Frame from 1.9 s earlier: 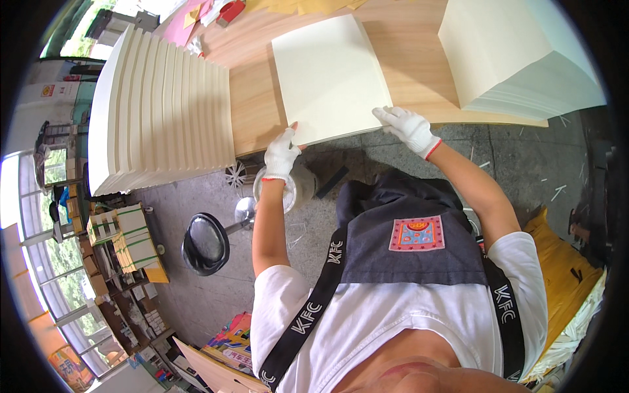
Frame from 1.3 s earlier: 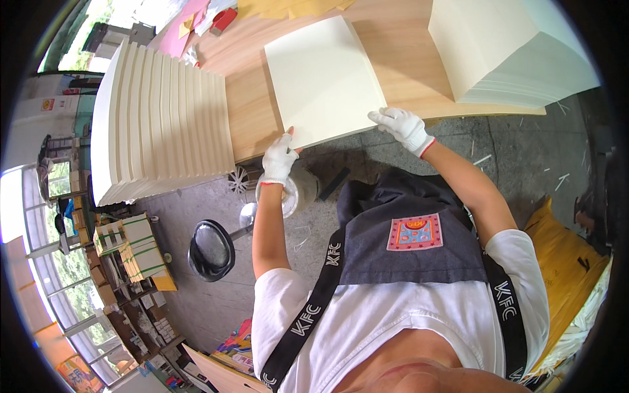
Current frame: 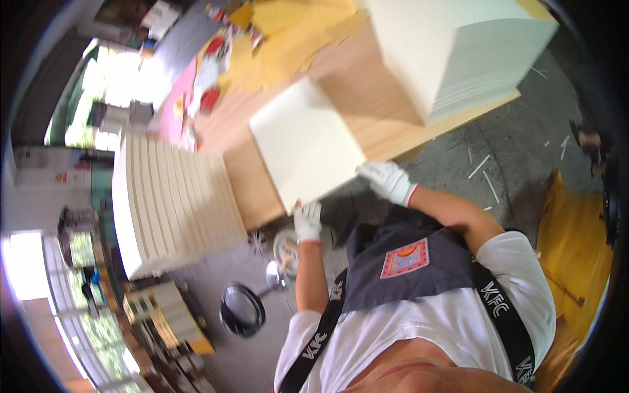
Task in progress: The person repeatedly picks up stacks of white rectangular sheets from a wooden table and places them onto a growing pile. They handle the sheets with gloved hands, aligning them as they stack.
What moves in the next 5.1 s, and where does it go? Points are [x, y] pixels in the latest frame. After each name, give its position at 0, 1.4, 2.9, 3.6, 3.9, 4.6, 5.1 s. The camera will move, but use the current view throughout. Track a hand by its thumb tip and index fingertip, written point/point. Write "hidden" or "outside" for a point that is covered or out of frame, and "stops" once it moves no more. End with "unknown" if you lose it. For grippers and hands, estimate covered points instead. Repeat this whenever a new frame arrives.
stack of white sheets: [442, 10] [442, 10] outside outside outside hidden [237, 1]
left hand: [295, 203]/[298, 199] outside [506, 7]/outside [506, 1]/outside outside unknown
right hand: [374, 178]/[360, 171] [463, 120]/[461, 101] [463, 121]/[461, 103] [473, 118]/[473, 100] [539, 43]/[545, 30] [527, 22]/[527, 9] [406, 51]/outside

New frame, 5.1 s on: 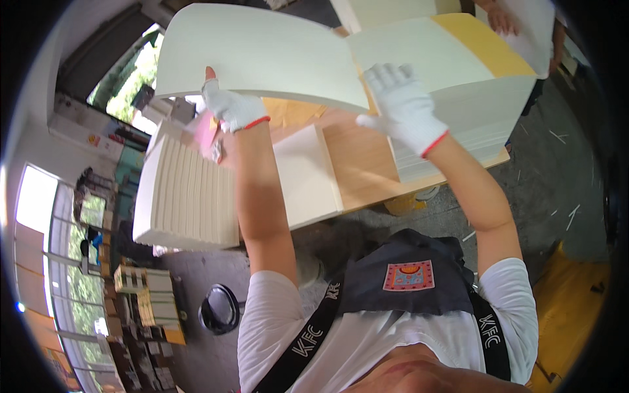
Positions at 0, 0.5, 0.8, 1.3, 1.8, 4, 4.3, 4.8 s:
stack of white sheets: [260, 57] [235, 153] [260, 147] [308, 174] stops
stack of white sheets: [418, 57] [418, 57] [418, 57] [418, 57] [418, 57] [440, 47] [442, 43] [410, 8]
left hand: [209, 68]/[216, 55] [228, 161]/[231, 147] [245, 171]/[222, 159] [290, 219]/[279, 205] [287, 230]/[283, 214] [482, 72]/[478, 46] [481, 69]/[475, 46] outside
right hand: [367, 116]/[373, 70] [307, 164]/[281, 144] [299, 156]/[303, 137] [332, 188]/[348, 160] [347, 212]/[332, 191] [415, 195]/[418, 178] stops

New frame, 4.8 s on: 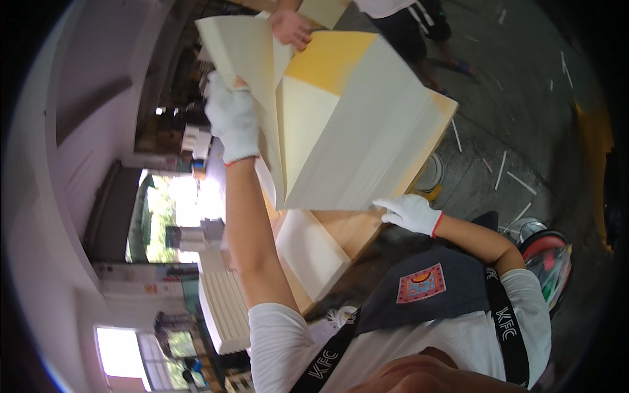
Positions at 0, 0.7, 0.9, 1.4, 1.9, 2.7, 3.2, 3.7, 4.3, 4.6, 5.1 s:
stack of white sheets: [254, 93] [219, 204] [230, 227] [259, 263] [307, 252] stops
left hand: [237, 75]/[231, 72] [198, 249]/[200, 237] [210, 267]/[213, 258] [245, 272]/[226, 274] [314, 282]/[303, 277] [324, 296]/[315, 288] [324, 297]/[316, 289] [297, 289]/[294, 283] [343, 101]/[315, 67] [375, 47]/[359, 20] [355, 76]/[335, 50]
right hand: [385, 219]/[378, 202] [307, 207]/[280, 174] [288, 223]/[259, 188] [275, 253]/[268, 236] [322, 253]/[324, 224] [355, 259]/[338, 251] [355, 258]/[338, 253] [352, 264]/[346, 261] [386, 229]/[379, 220] [392, 221]/[385, 211] [401, 211]/[395, 199]

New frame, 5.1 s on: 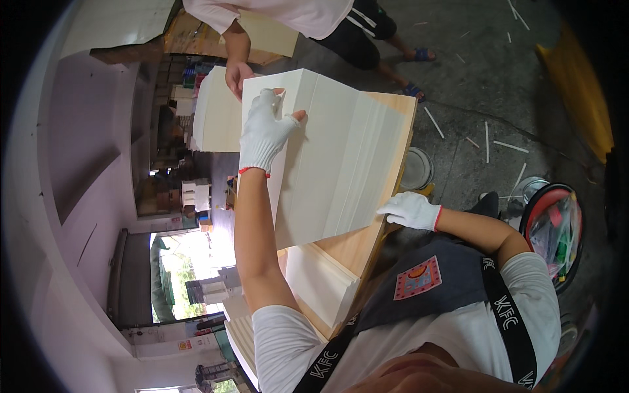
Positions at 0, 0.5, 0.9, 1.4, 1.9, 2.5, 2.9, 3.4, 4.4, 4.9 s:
stack of white sheets: [270, 133] [270, 133] [276, 141] [264, 159] [211, 179] [247, 290] [255, 291] [256, 278] [241, 304] [309, 281]
yellow paper sheet: hidden hidden hidden [298, 106] [186, 150] [231, 316] hidden hidden [299, 318] [299, 318]
left hand: [302, 114]/[278, 94] [295, 115]/[275, 90] [238, 100]/[230, 109] [189, 133]/[199, 125] [145, 211]/[147, 193] [222, 307]/[219, 295] [212, 303]/[210, 297] [241, 288]/[240, 280] [218, 316]/[211, 308] [319, 298]/[311, 300]
right hand: [390, 221]/[380, 212] [394, 218]/[386, 209] [396, 214]/[388, 207] [373, 158]/[364, 139] [248, 217]/[228, 162] [282, 281]/[256, 286] [269, 278]/[264, 259] [255, 254]/[254, 241] [222, 278]/[213, 266] [328, 265]/[324, 241]

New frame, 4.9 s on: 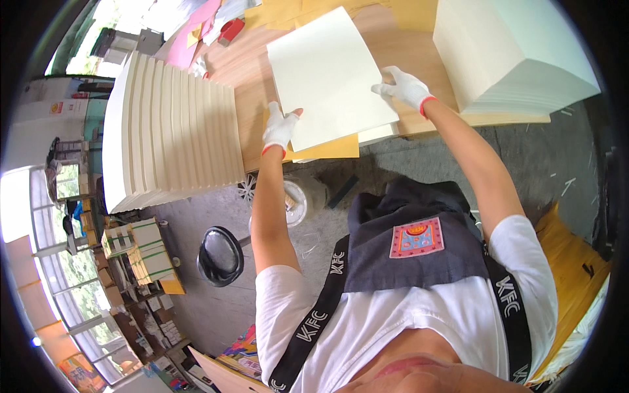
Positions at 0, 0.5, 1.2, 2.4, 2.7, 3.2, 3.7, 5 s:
stack of white sheets: [329, 81] [333, 83] [328, 87] [334, 96] [333, 97] [331, 95] [337, 89] [455, 86]
yellow paper sheet: [329, 148] [232, 115] hidden hidden hidden hidden hidden hidden
left hand: [295, 111]/[274, 105] [198, 124]/[194, 121] [308, 159]/[292, 138] [303, 158]/[298, 149] [303, 159]/[298, 149] [301, 161]/[295, 150] [287, 162]/[287, 146] unknown
right hand: [375, 90]/[386, 66] [393, 89]/[398, 70] [373, 34]/[374, 10] [395, 133]/[379, 114] [396, 133]/[380, 114] [391, 134]/[377, 115] [383, 137]/[370, 122] unknown

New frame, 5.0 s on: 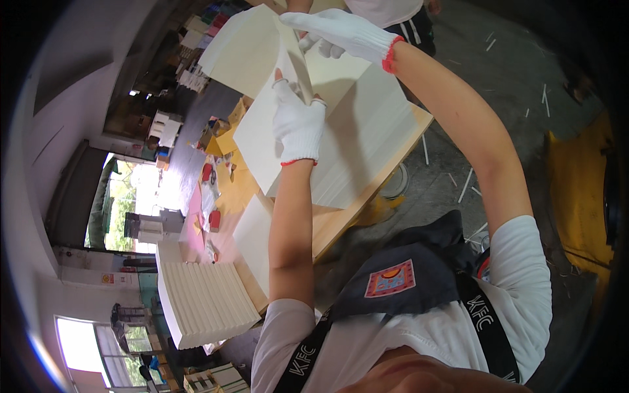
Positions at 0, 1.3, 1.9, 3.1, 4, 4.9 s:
stack of white sheets: [287, 74] [221, 89] [200, 122] [177, 166] [172, 179] [174, 265]
left hand: [316, 93]/[281, 72] [209, 103]/[201, 93] [176, 132]/[171, 122] [161, 199]/[161, 189] [161, 219]/[162, 208] [179, 274]/[169, 255]
right hand: [286, 28]/[300, 40] [363, 48]/[364, 27] [282, 174]/[267, 132] [293, 117]/[298, 123] [183, 126]/[187, 114] [207, 248]/[177, 253]

